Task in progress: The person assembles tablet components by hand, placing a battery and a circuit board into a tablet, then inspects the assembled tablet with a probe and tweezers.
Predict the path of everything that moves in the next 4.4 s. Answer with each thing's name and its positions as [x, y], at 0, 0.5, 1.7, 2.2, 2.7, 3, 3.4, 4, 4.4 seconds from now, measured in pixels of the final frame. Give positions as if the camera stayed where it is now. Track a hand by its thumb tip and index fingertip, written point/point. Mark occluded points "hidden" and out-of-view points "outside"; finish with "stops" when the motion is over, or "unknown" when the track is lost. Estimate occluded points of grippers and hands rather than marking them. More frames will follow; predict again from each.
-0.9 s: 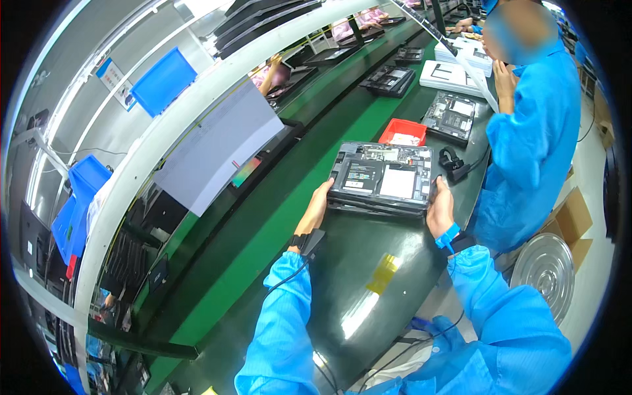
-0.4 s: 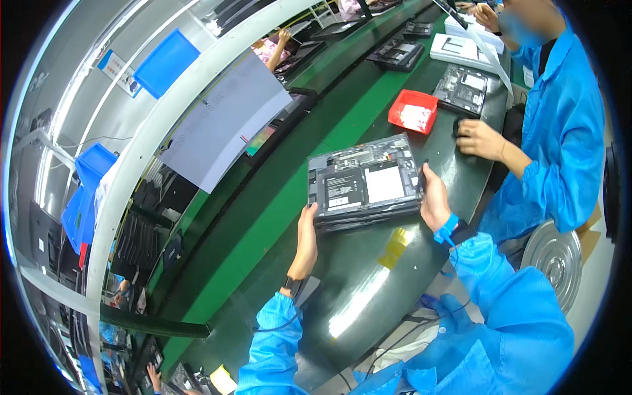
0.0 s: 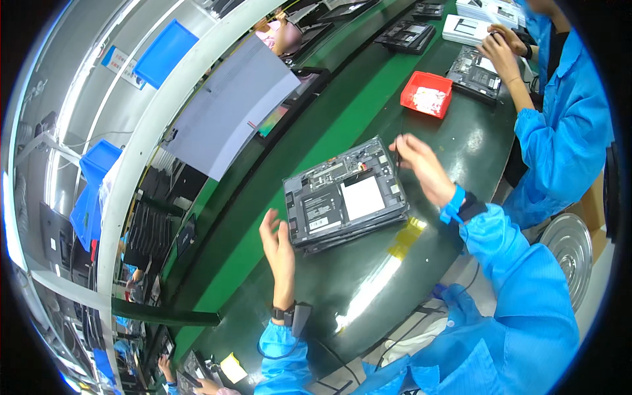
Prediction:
stack of open-backed tablets: [344, 196] [344, 196] [344, 196] [344, 196] [344, 196] [344, 196] [327, 211] [310, 264] [310, 264]
black tweezers: [398, 155] [363, 129] [368, 129] [369, 134] [368, 134] [409, 119] [376, 154] [325, 206] [321, 224]
left hand: [288, 219]/[284, 208] [375, 186]/[370, 168] [375, 187]/[372, 171] [375, 187]/[372, 171] [376, 188]/[371, 171] [311, 193]/[296, 174] [285, 238]/[292, 229] [309, 284]/[301, 267] [324, 281]/[314, 263]
right hand: [396, 138]/[390, 151] [362, 128]/[358, 129] [365, 122]/[363, 113] [364, 129]/[365, 112] [363, 129]/[363, 113] [403, 123]/[406, 128] [360, 176]/[365, 183] [324, 229]/[330, 211] [317, 219]/[318, 223]

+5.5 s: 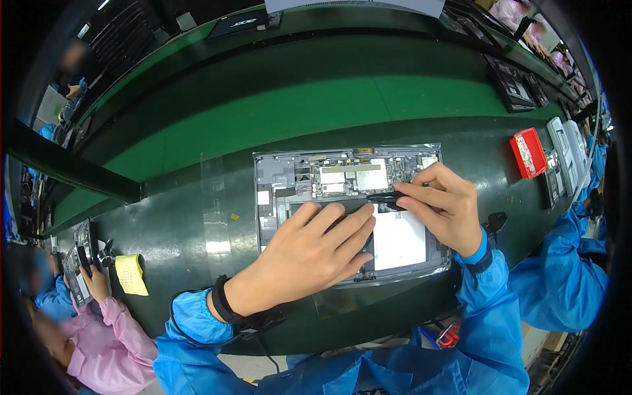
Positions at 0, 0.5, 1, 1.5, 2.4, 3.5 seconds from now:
black tweezers: [393, 197] [393, 197] [420, 190] [422, 183] [431, 166] [395, 199]
left hand: [357, 256]/[368, 221] [358, 256]/[367, 222] [359, 255]/[368, 221] [362, 252]/[371, 218] [363, 250]/[371, 214] [357, 242]/[376, 212]
right hand: [402, 202]/[399, 185] [402, 203]/[400, 186] [412, 192]/[416, 188] [399, 188]/[410, 191] [399, 171]/[406, 169] [407, 215]/[390, 191]

